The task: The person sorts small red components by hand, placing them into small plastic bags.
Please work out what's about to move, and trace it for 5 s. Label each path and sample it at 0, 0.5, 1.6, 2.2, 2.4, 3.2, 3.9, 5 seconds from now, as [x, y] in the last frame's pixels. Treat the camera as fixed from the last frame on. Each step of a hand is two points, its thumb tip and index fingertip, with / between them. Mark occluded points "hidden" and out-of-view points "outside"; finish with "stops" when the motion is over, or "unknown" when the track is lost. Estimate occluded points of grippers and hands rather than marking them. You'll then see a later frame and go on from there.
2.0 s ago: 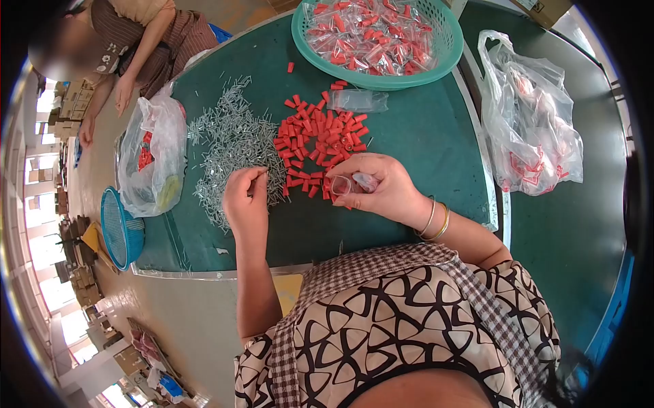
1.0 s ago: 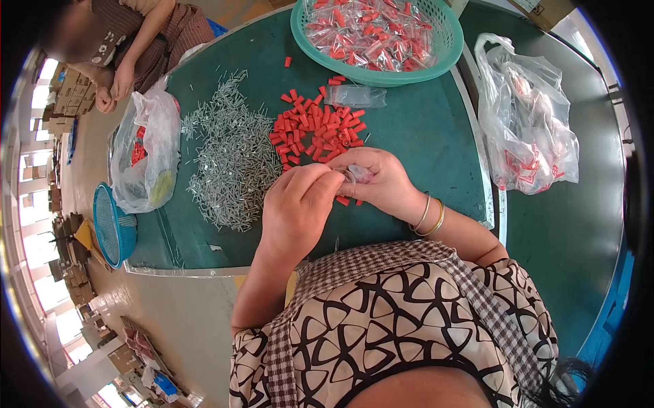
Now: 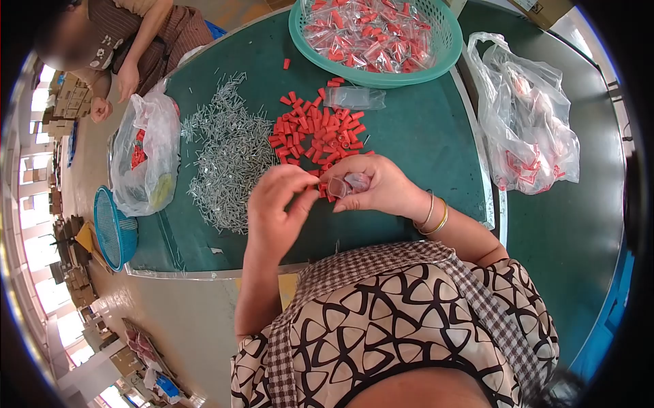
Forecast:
left hand: [313, 189]/[311, 180] [282, 138]/[277, 126] [284, 130]/[282, 119] [326, 189]/[336, 177] [331, 192]/[334, 181] [330, 201]/[325, 192] [324, 189]/[320, 181] [323, 181]/[322, 176]
right hand: [335, 214]/[324, 182] [335, 211]/[325, 179] [335, 196]/[327, 167] [334, 201]/[326, 174] [334, 204]/[329, 176] [337, 195]/[335, 185] [341, 183]/[338, 180] [340, 183]/[339, 175]

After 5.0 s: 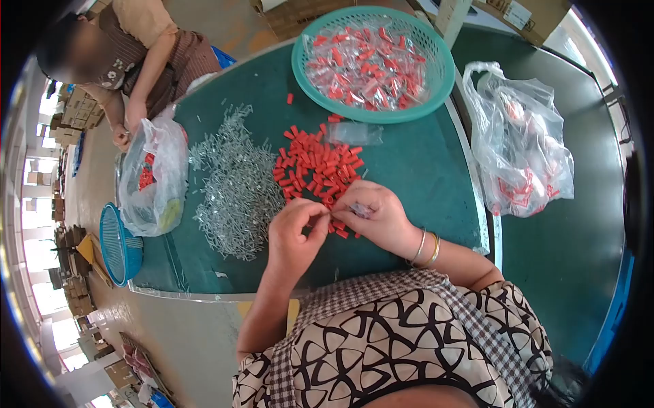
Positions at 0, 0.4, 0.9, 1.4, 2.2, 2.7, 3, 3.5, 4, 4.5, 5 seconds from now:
small clear zip bag: [331, 213] [327, 216] [324, 126] hidden hidden hidden hidden hidden hidden hidden hidden
bunch of empty clear bags: [362, 210] [363, 206] [375, 187] [367, 191] [375, 185] [367, 199] [361, 205] [363, 207] [366, 204] [363, 207] [361, 205]
small clear zip bag: hidden hidden hidden hidden [321, 189] [327, 196] [334, 210] [336, 222] [337, 215] stops
left hand: [324, 214]/[323, 210] [314, 218]/[312, 215] [305, 136]/[302, 124] [345, 197]/[344, 185] [308, 193]/[311, 193] [326, 200]/[324, 192] [332, 212]/[330, 204] [327, 214]/[326, 211] [331, 211]/[333, 207] stops
right hand: [338, 216]/[338, 209] [341, 216]/[342, 210] [353, 195]/[345, 186] [363, 198]/[334, 164] [356, 188]/[349, 179] [345, 196]/[341, 198] [341, 207]/[335, 206] [337, 214]/[345, 220] [340, 204]/[344, 215] [337, 213]/[344, 219] [338, 212]/[341, 219]

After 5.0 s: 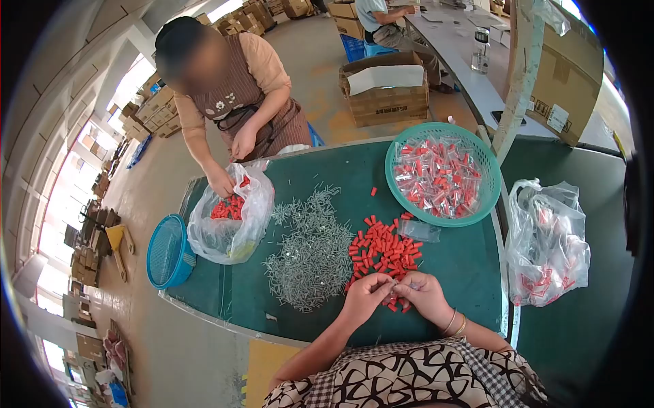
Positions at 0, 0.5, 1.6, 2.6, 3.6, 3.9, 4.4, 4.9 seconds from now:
small clear zip bag: [394, 288] [391, 286] [395, 280] [397, 287] [399, 278] [396, 277] [400, 272] [392, 277]
left hand: [390, 283]/[394, 282] [386, 281]/[387, 278] [391, 278]/[390, 268] [396, 288]/[394, 284] [392, 286]/[395, 283] [389, 287]/[389, 282] [391, 291]/[394, 284] [383, 288]/[385, 284]

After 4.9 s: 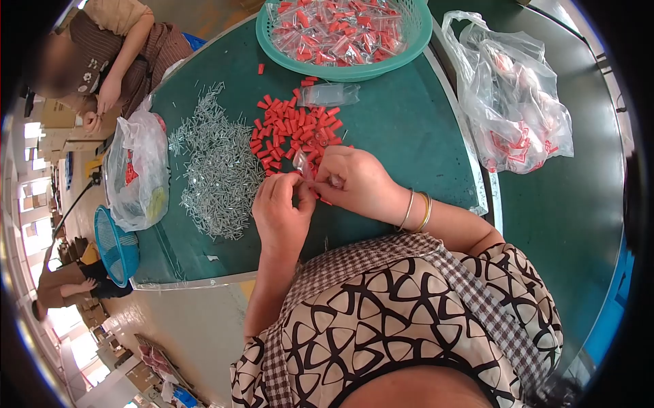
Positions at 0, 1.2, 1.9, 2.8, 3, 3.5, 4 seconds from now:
bunch of empty clear bags: [335, 182] hidden hidden [330, 182] [327, 182] [319, 171] [317, 174]
small clear zip bag: [304, 167] [294, 185] [303, 192] [309, 188] [309, 190] [300, 177] [299, 179]
left hand: [300, 186]/[298, 180] [292, 190]/[294, 188] [298, 192]/[301, 190] [303, 203]/[306, 188] [304, 204]/[304, 191] [223, 180]/[210, 171] [225, 182]/[221, 177]
right hand: [323, 188]/[327, 181] [318, 209]/[291, 182] [311, 211]/[294, 175] [311, 209]/[303, 183] [308, 209]/[303, 186] [297, 196]/[290, 173] [296, 197]/[288, 177]

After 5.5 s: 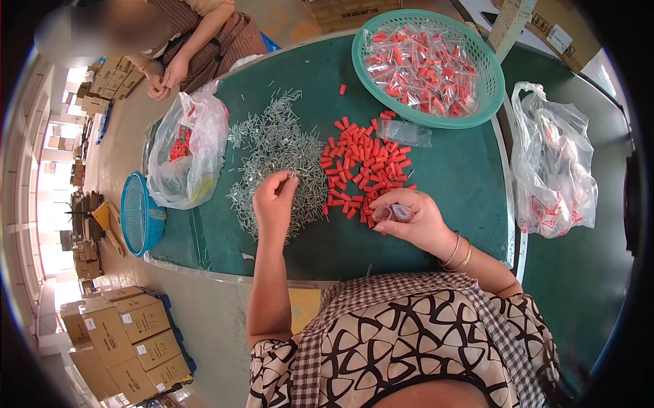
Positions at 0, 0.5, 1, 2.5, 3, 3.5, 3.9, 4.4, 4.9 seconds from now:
bunch of empty clear bags: [402, 212] [401, 207] [405, 208] [411, 201] [409, 205] [411, 204] [408, 205] [410, 200] [400, 207]
small clear zip bag: [382, 213] [381, 207] [389, 208] [392, 200] [389, 204] [391, 202] [391, 205] [389, 202] [372, 220]
pinch of small metal screws: [292, 175] [338, 196] [391, 208] hidden hidden hidden hidden hidden hidden
small red plastic caps: hidden hidden hidden [353, 192] [348, 181] [360, 190] [390, 203] hidden hidden
left hand: [293, 178]/[290, 174] [336, 200]/[336, 190] [374, 216]/[388, 196] [346, 199]/[346, 190] [347, 187]/[348, 177] [359, 193]/[356, 186] [382, 207]/[388, 194] [377, 210]/[372, 206] [363, 235]/[357, 232]
right hand: [377, 228]/[373, 208] [377, 223]/[373, 201] [379, 225]/[378, 202] [388, 217]/[382, 191] [385, 221]/[380, 195] [385, 217]/[382, 193] [386, 220]/[380, 194] [384, 218]/[381, 178] [376, 213]/[371, 207]

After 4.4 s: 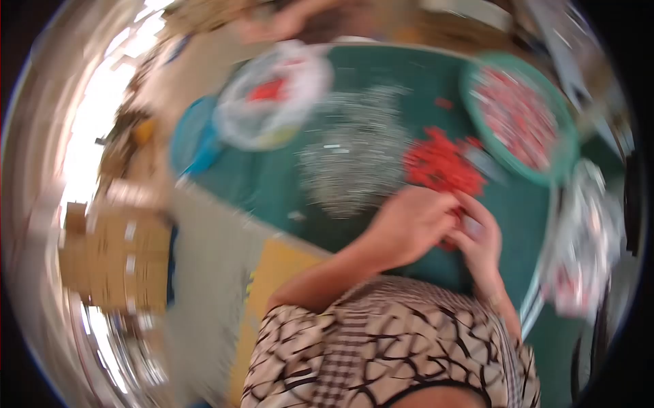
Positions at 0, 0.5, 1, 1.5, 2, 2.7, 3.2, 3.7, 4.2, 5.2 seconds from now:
bunch of empty clear bags: [472, 226] [459, 229] [453, 240] [444, 232] [438, 236] [430, 242] [366, 272] [324, 284] [323, 282] [364, 298]
small clear zip bag: [457, 219] [434, 230] [425, 237] [410, 232] hidden hidden hidden hidden hidden hidden
left hand: [448, 222]/[444, 217] [422, 239]/[419, 234] [414, 242]/[408, 241] [395, 229]/[395, 229] [509, 241]/[513, 230] outside outside outside outside outside
right hand: [445, 232]/[456, 196] [437, 226]/[435, 219] [429, 236]/[430, 237] [424, 226]/[418, 226] [447, 216]/[442, 209] [412, 235]/[407, 232] [357, 271]/[357, 266] [313, 281]/[313, 274] [315, 287]/[310, 255] [352, 301]/[352, 263]

